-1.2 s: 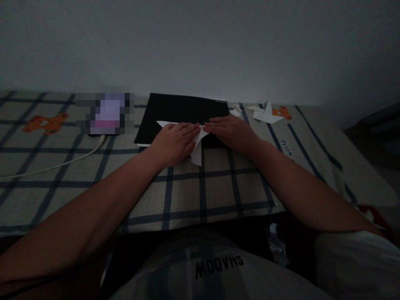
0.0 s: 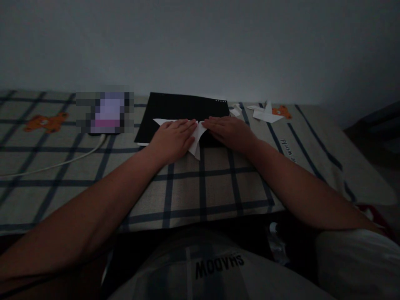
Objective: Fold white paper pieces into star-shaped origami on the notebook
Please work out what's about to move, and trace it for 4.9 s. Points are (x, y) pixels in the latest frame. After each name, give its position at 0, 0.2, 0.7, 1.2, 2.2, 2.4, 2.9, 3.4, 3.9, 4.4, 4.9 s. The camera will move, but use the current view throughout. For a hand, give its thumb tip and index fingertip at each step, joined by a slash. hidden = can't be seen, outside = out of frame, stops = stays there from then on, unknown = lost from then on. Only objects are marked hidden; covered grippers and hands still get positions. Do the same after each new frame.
white folded paper triangle: (182, 133) (181, 131) (182, 130) (182, 130) (182, 128) (182, 128) (182, 128) (181, 126) (181, 125) (181, 123) (179, 122)
white paper strip: (199, 137) (199, 136) (201, 136) (203, 137) (203, 135) (204, 134) (205, 134) (204, 132) (204, 131) (204, 129) (204, 127)
right hand: (211, 131)/(201, 127) (211, 132)/(200, 129) (211, 133)/(201, 131) (211, 133)/(205, 133) (211, 133)/(203, 133) (212, 134)/(206, 134) (213, 135)/(202, 134) stops

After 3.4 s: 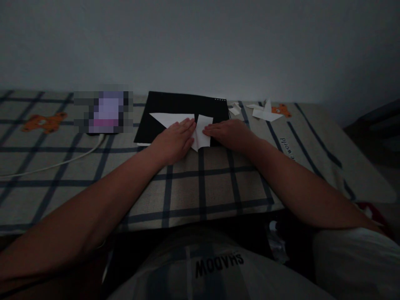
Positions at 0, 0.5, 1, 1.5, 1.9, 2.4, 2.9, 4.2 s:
white folded paper triangle: (180, 126) (180, 124) (180, 122) (178, 121) (180, 118) (180, 117) (178, 117) (180, 114)
white paper strip: (204, 132) (204, 130) (204, 128) (203, 126) (203, 124) (203, 124) (204, 123) (207, 123)

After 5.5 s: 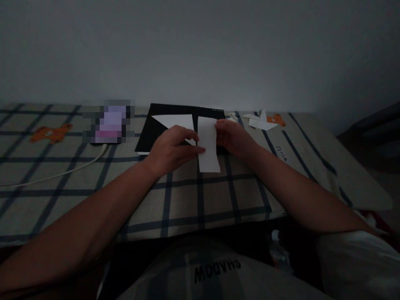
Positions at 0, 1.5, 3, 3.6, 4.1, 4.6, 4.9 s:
white paper strip: (208, 145) (200, 139) (198, 132) (199, 132) (201, 131) (201, 130) (202, 133)
left hand: (199, 153)/(201, 150) (197, 143)/(194, 136) (188, 135)/(186, 119) (190, 134)/(190, 129) (191, 137)/(190, 137) (193, 139)/(192, 140) (185, 139)/(191, 127)
right hand: (212, 125)/(211, 127) (203, 133)/(204, 134) (203, 131)/(207, 132) (205, 130)/(207, 129) stops

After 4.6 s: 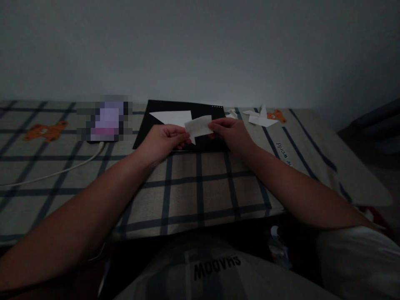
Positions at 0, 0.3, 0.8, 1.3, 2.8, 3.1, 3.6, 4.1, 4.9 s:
white paper strip: (199, 127) (201, 130) (202, 140) (199, 142) (198, 138) stops
left hand: (191, 136)/(191, 137) (184, 136)/(190, 124) (189, 145)/(194, 145) (195, 143)/(193, 133) (193, 136)/(189, 140) (192, 133)/(192, 134) (194, 139)/(192, 142) (195, 142)/(194, 142) (191, 130)/(195, 129)
right hand: (205, 125)/(207, 125) (207, 127)/(209, 127) (205, 134)/(205, 133) (200, 139)/(199, 140) (199, 135)/(199, 137) (199, 136)/(199, 137) (200, 133)/(201, 135) (199, 134)/(202, 135) (201, 134)/(200, 132)

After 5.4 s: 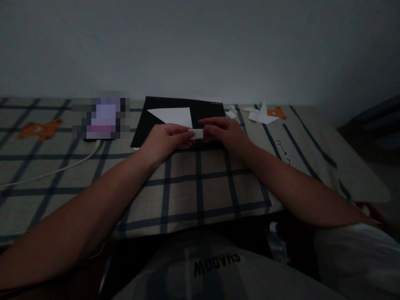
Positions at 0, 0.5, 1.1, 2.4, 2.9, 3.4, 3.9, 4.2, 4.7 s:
right hand: (200, 129)/(196, 127) (196, 135)/(196, 133) stops

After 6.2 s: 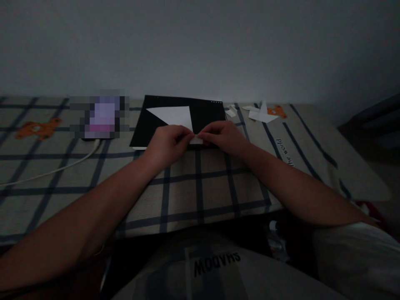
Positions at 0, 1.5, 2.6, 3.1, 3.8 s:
white paper strip: (196, 139) (196, 141) (193, 129) (201, 122) (231, 115)
left hand: (192, 136)/(194, 139) (194, 137)/(193, 141) (187, 128)/(186, 133) (182, 125)/(188, 132) (182, 130)/(184, 133)
right hand: (195, 137)/(198, 140) (196, 139)/(197, 139) (200, 135)/(194, 129) (210, 124)/(205, 126) (236, 119)/(238, 119)

